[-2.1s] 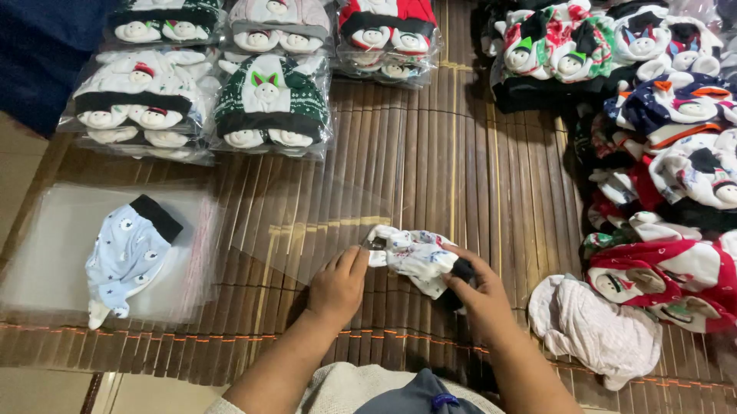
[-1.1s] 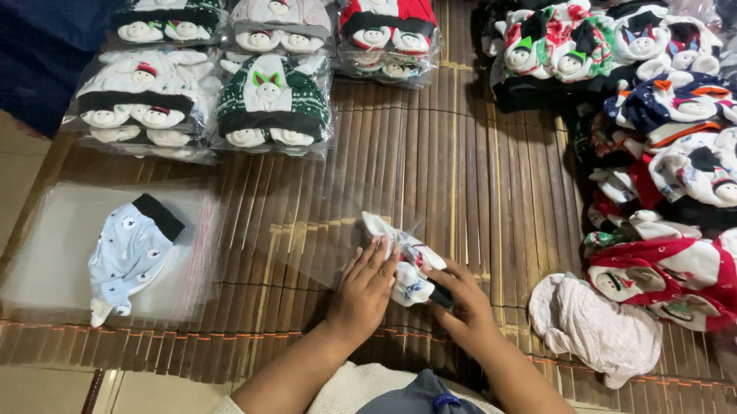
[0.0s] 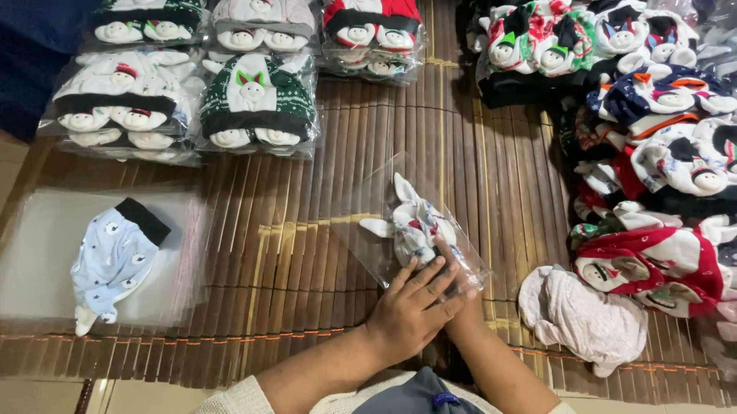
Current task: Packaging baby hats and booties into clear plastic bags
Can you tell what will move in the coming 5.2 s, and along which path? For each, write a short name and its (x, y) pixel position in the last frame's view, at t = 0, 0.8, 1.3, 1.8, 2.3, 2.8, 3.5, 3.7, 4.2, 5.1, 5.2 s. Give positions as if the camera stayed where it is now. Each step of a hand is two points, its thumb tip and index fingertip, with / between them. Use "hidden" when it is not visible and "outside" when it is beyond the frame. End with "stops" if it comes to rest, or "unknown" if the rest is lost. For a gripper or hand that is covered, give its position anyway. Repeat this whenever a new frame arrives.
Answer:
white patterned baby hat and booties set: (419, 232) (413, 233) (417, 236) (414, 237) (402, 227) (396, 222) (394, 217) stops
left hand: (449, 314)/(472, 290) (446, 317)/(468, 294) (445, 318)/(467, 291) (450, 320)/(473, 298) (449, 319)/(471, 300) (445, 319)/(463, 302) (441, 320)/(458, 303) (438, 320)/(456, 302) (409, 320)/(425, 280) (358, 260)/(334, 227) (358, 260)/(335, 225)
right hand: (429, 295)/(437, 255) (440, 277)/(446, 247) (448, 316)/(446, 294) (426, 293)/(412, 265) (392, 263)/(388, 237) (397, 263)/(382, 242) (381, 267)/(374, 243) (380, 272)/(373, 241) (439, 340)/(426, 295) (457, 246)/(455, 243) (457, 247)/(456, 245)

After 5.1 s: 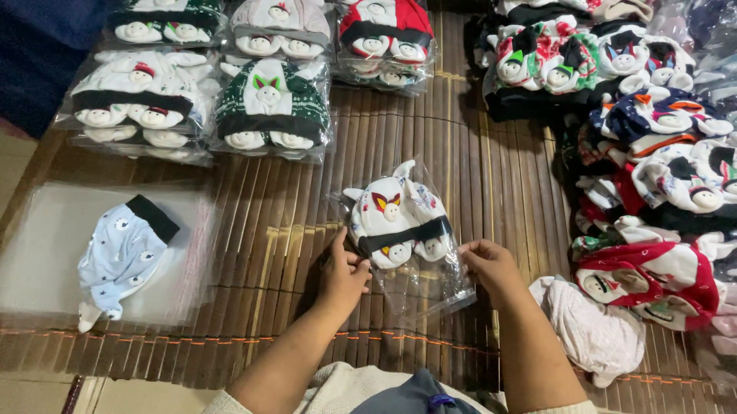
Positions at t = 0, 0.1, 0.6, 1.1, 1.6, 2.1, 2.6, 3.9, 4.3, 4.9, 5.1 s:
white patterned baby hat and booties set: (398, 223) (399, 224) (407, 240) (406, 240) (407, 239) (415, 236) (409, 234) (407, 234) (407, 231) (413, 230) (406, 234)
clear plastic bag: (404, 244) (404, 244) (407, 261) (407, 260) (407, 261) (413, 259) (407, 257) (408, 257) (406, 251) (411, 255) (405, 259)
left hand: (363, 265)/(340, 231) (363, 265)/(342, 229) (347, 255)/(344, 229) (353, 253)/(345, 227) (351, 249)/(347, 221) (409, 231)/(418, 194) (405, 238)/(409, 197) (391, 280)/(408, 230) (393, 269)/(406, 229) (403, 242)/(412, 206) (409, 223)/(410, 185)
right hand: (461, 254)/(459, 251) (461, 255)/(460, 253) (471, 264)/(469, 268) (460, 259)/(457, 257) (465, 257)/(465, 260) (425, 230)/(426, 204) (404, 235)/(416, 198) (437, 293)/(422, 235) (431, 283)/(422, 236) (424, 249)/(424, 207) (417, 220)/(417, 189)

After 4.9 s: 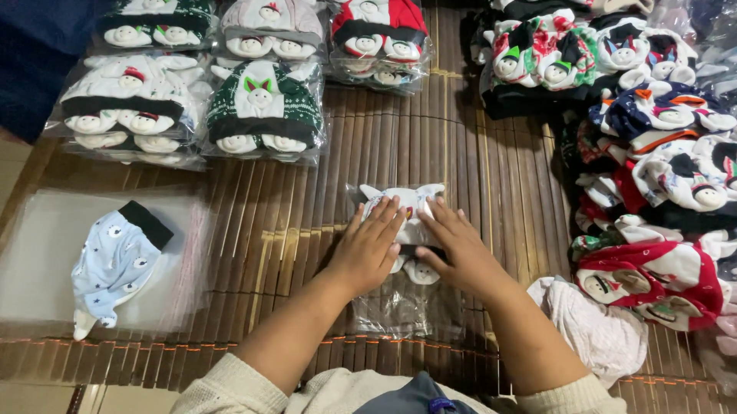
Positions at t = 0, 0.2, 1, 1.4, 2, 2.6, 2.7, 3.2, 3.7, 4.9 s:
white patterned baby hat and booties set: (408, 233) (401, 237) (401, 237) (401, 237) (401, 237) (401, 237) (401, 237) (403, 245) (403, 245) (396, 248)
clear plastic bag: (407, 259) (401, 262) (401, 262) (401, 262) (401, 262) (401, 262) (401, 262) (404, 270) (404, 269) (398, 274)
left hand: (397, 246)/(405, 210) (403, 226)/(403, 188) (398, 229)/(397, 193) (397, 229)/(387, 190) (398, 227)/(394, 197) (353, 238)/(345, 212) (342, 255)/(336, 248) (348, 285)/(343, 285) (344, 288)/(339, 290) (350, 345)/(342, 317)
right hand: (418, 254)/(417, 211) (411, 223)/(411, 192) (404, 226)/(407, 196) (403, 225)/(407, 196) (407, 227)/(415, 192) (475, 235)/(474, 220) (475, 256)/(474, 247) (462, 289)/(461, 284) (462, 296)/(462, 296) (391, 277)/(385, 251)

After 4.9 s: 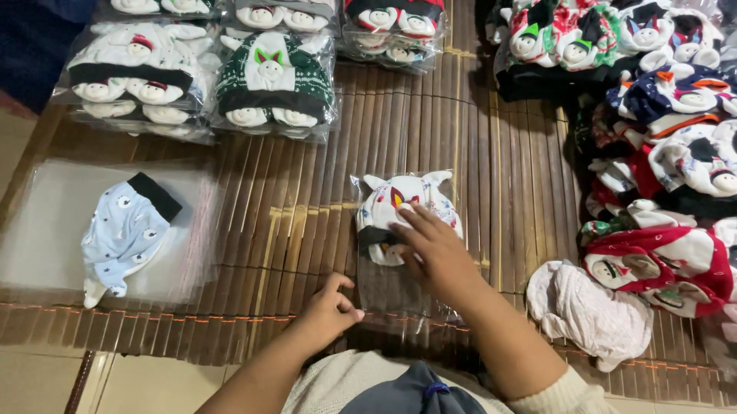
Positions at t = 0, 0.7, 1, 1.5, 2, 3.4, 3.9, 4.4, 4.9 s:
clear plastic bag: (407, 247) (409, 240) (405, 241) (411, 241) (412, 241) (412, 240) (412, 232) (415, 221) (417, 214)
left hand: (357, 316)/(349, 289) (351, 314)/(345, 289) (345, 293)/(344, 280) (360, 264)/(359, 263) (355, 265)/(358, 263) (358, 265)/(361, 263) (353, 251)/(360, 248) (357, 246)/(359, 242) (358, 255)/(362, 253)
right hand: (401, 248)/(396, 222) (360, 227)/(355, 200) (388, 220)/(382, 187) (470, 256)/(470, 265) (472, 269)/(471, 269) (468, 272)/(469, 270) (476, 261)/(475, 257) (482, 260)/(485, 258) (471, 266)/(472, 261)

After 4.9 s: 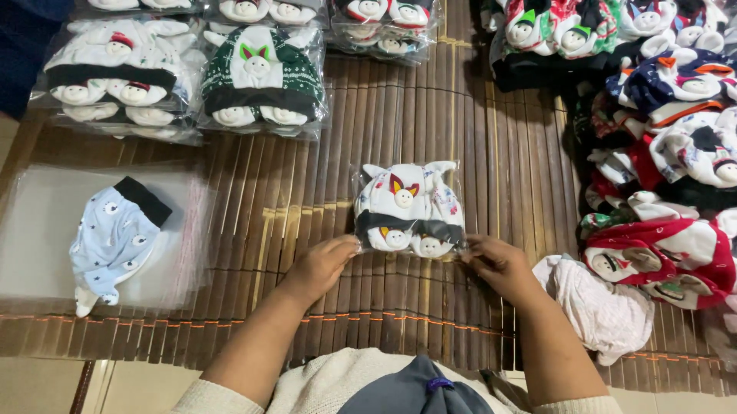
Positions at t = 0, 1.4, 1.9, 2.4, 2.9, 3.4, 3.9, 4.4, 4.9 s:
left hand: (351, 254)/(355, 252) (352, 235)/(347, 227) (358, 230)/(351, 220) (358, 196)/(351, 203) (353, 193)/(348, 190) (406, 194)/(412, 153) (407, 196)/(408, 160) stops
right hand: (464, 262)/(466, 256) (463, 241)/(466, 252) (468, 232)/(466, 221) (462, 206)/(463, 208) (464, 205)/(471, 207) (413, 192)/(421, 162) (411, 196)/(417, 166) stops

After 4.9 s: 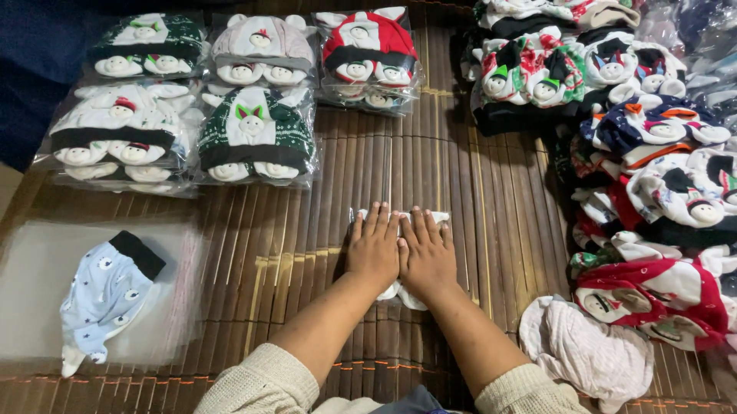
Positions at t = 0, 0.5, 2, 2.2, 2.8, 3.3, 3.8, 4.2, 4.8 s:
white patterned baby hat and booties set: (400, 258) (400, 258) (400, 258) (400, 258) (400, 258) (390, 261) (392, 267) (399, 274) (386, 161)
clear plastic bag: (400, 258) (400, 258) (400, 258) (400, 258) (400, 258) (390, 262) (392, 269) (399, 275) (386, 162)
left hand: (397, 242)/(396, 212) (394, 241)/(395, 212) (386, 241)/(381, 211) (392, 253)/(381, 220) (390, 250)/(381, 218) (344, 268)/(333, 250) (351, 290)/(344, 273) (361, 280)/(352, 263) (353, 166)/(346, 139)
right hand: (401, 242)/(403, 216) (401, 241)/(405, 217) (399, 250)/(406, 217) (397, 256)/(398, 224) (395, 254)/(396, 223) (396, 319)/(378, 270) (398, 320)/(383, 289) (406, 331)/(390, 298) (427, 293)/(432, 258)

